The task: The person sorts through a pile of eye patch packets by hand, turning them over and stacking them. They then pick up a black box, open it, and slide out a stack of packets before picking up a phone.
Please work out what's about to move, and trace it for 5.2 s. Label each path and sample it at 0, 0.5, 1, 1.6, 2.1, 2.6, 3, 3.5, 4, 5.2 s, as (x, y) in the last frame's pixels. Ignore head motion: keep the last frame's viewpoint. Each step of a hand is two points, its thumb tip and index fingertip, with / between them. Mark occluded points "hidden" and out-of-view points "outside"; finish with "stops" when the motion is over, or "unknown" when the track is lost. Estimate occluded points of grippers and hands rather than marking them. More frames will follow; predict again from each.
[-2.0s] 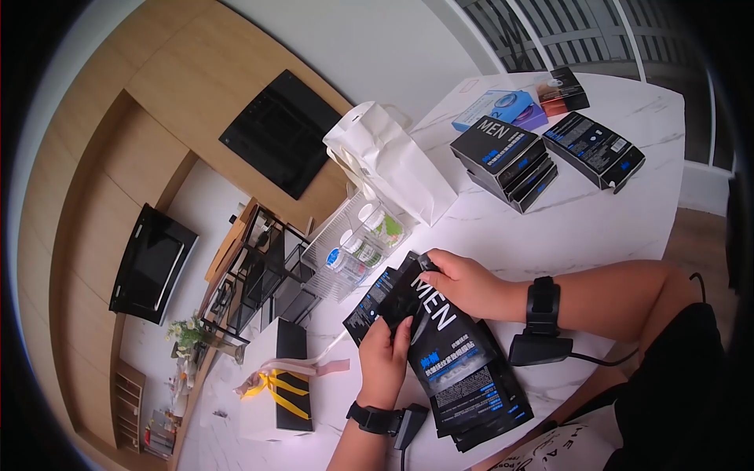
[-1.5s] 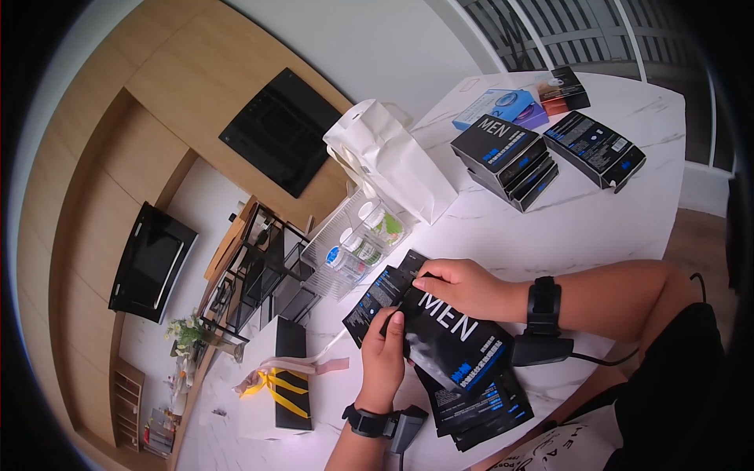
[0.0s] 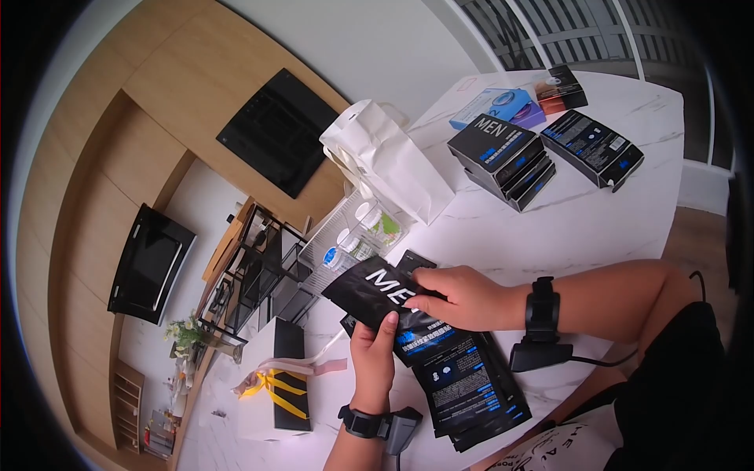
black MEN eye patch packet: (391, 306) (359, 301) (286, 253) (283, 252) (290, 252) (274, 211) (275, 229) (261, 200) (238, 235) (323, 287)
left hand: (391, 315)/(389, 301) (359, 317)/(358, 306) (295, 283)/(296, 271) (295, 295)/(292, 280) (302, 284)/(297, 267) (311, 273)/(314, 270) (310, 273)/(313, 275) (299, 282)/(298, 265) (306, 288)/(310, 280) (289, 276)/(291, 265)
right hand: (413, 303)/(425, 293) (381, 299)/(386, 280) (318, 273)/(326, 261) (315, 266)/(337, 253) (317, 271)/(339, 262) (299, 246)/(315, 237) (298, 256)/(304, 231) (306, 230)/(320, 210) (291, 254)/(305, 237) (285, 217)/(277, 195)

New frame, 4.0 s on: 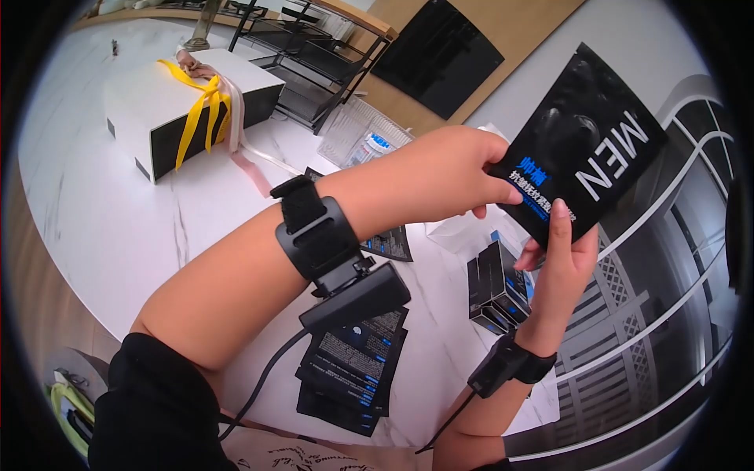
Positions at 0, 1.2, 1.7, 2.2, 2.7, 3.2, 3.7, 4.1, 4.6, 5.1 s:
black MEN eye patch packet: (575, 147) (507, 205) (524, 224) (522, 214) (531, 194) (547, 189) (564, 182) (567, 183) (579, 184) (594, 166)
left hand: (511, 200)/(500, 193) (509, 173)/(502, 166) (533, 216)/(515, 206) (520, 192)/(508, 185) (505, 181)/(493, 176) (515, 180)/(504, 175) (530, 174)/(520, 165) (509, 188)/(500, 181) (531, 206)/(513, 199) (522, 193)/(512, 178)
right hand: (562, 202)/(553, 201) (590, 205)/(582, 180) (555, 209)/(553, 212) (556, 204)/(556, 196) (547, 209)/(549, 195) (554, 212)/(557, 196) (553, 204)/(553, 192) (552, 214)/(557, 200) (569, 208)/(571, 199) (575, 204)/(577, 194)

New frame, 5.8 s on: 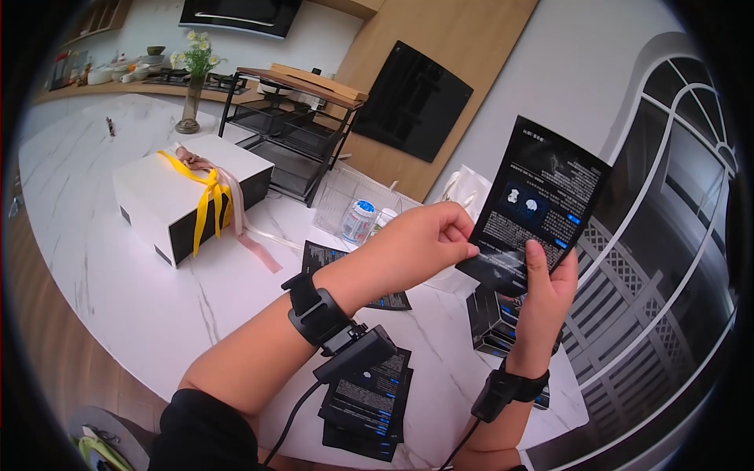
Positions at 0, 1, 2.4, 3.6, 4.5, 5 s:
black MEN eye patch packet: (536, 207) (402, 370) (390, 406) stops
black MEN eye patch packet: (330, 260) (356, 276) (354, 275) (438, 242) (430, 213) (444, 214)
left hand: (470, 250)/(465, 236) (361, 302)/(358, 264) (354, 291)/(349, 273) (453, 229)/(457, 211) (445, 227)/(445, 209) (445, 228)/(444, 210)
right hand: (535, 240)/(539, 227) (409, 335)/(417, 324) (397, 324)/(406, 305) (493, 246)/(492, 239) (491, 264)/(488, 255) (499, 253)/(495, 245)

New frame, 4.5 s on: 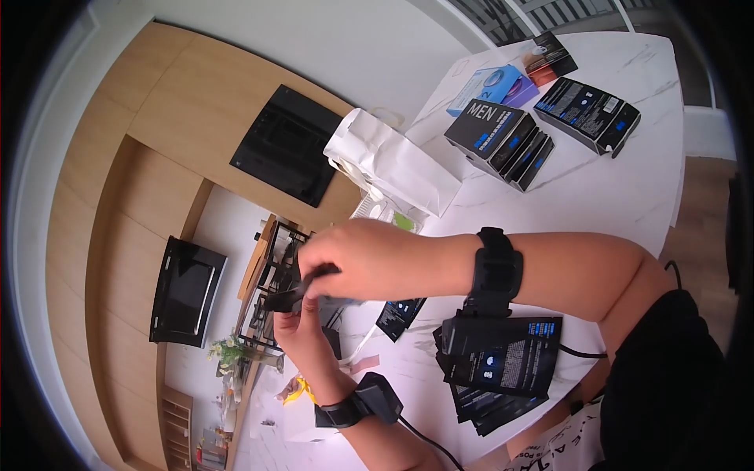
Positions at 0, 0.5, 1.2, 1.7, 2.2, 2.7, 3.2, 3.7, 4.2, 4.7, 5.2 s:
black MEN eye patch packet: (304, 292) (310, 272) (292, 281) (282, 275) (279, 289) (263, 267) (256, 249) (245, 273) (322, 328) (333, 298) (313, 290)
left hand: (311, 290)/(300, 280) (314, 288)/(305, 274) (302, 296)/(294, 282) (285, 295)/(283, 282) (309, 289)/(297, 279) (303, 296)/(293, 281) (304, 291)/(301, 282) (303, 295)/(297, 291) (274, 299)/(300, 276) (302, 288)/(293, 273) (290, 293)/(291, 287)
right hand: (321, 294)/(322, 279) (325, 260)/(329, 244) (319, 278)/(320, 260) (318, 270)/(322, 254) (323, 283)/(326, 270) (319, 262)/(328, 247) (330, 260)/(327, 251) (319, 271)/(321, 258) (328, 252)/(324, 250) (297, 273)/(305, 257) (310, 269)/(314, 259)

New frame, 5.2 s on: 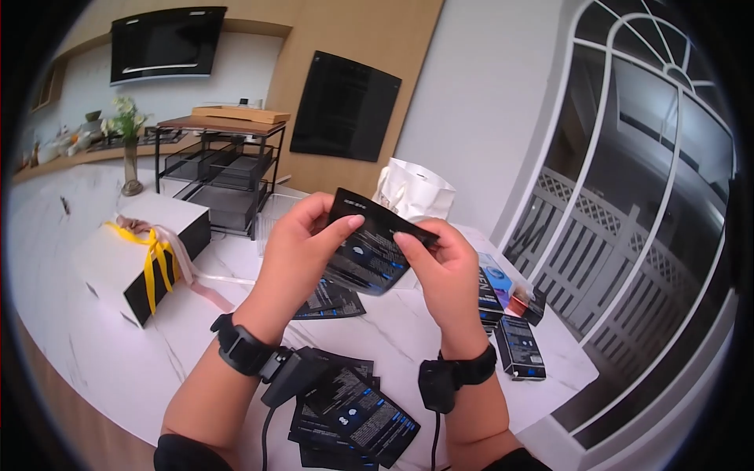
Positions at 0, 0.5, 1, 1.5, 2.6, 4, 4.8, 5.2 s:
black MEN eye patch packet: (371, 244) (371, 240) (387, 233) (390, 231) (419, 208) (435, 200) (359, 363) (349, 412)
left hand: (356, 219)/(353, 215) (356, 216)/(355, 214) (364, 226)/(360, 218) (365, 227)/(357, 226) (377, 244)/(371, 238) (402, 270)/(401, 251) (315, 287)/(311, 268) (305, 312)/(298, 292)
right hand: (401, 236)/(403, 233) (401, 238)/(404, 234) (399, 236)/(401, 225) (401, 243)/(405, 226) (414, 229)/(416, 215) (436, 223)/(441, 205) (356, 317)/(350, 301) (355, 331)/(360, 310)

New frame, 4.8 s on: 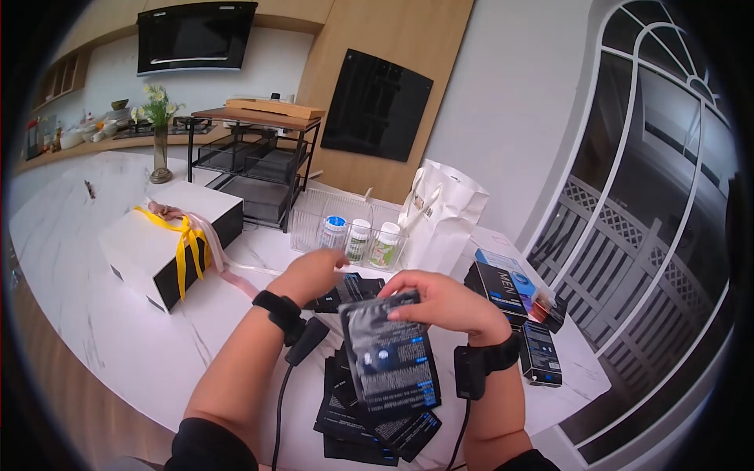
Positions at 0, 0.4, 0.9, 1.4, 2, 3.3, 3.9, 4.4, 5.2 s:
black MEN eye patch packet: (391, 357) (375, 406) stops
black MEN eye patch packet: (348, 291) (347, 293) (370, 226) (409, 244) (444, 269) (438, 229) (424, 222) (438, 197) (446, 196)
left hand: (349, 281)/(346, 262) (336, 305)/(330, 286) (345, 236)/(339, 225) (396, 222)/(392, 211) (410, 259)/(402, 245) (416, 255)/(409, 241) (403, 231)/(399, 220) (401, 240)/(393, 225) (416, 240)/(409, 233)
right hand: (393, 312)/(388, 296) (390, 326)/(394, 306) (409, 268)/(420, 251) (428, 245)/(427, 234) (449, 240)/(459, 239) (454, 233)/(456, 231) (435, 249)/(441, 245) (456, 230)/(455, 210) (456, 232)/(457, 221)

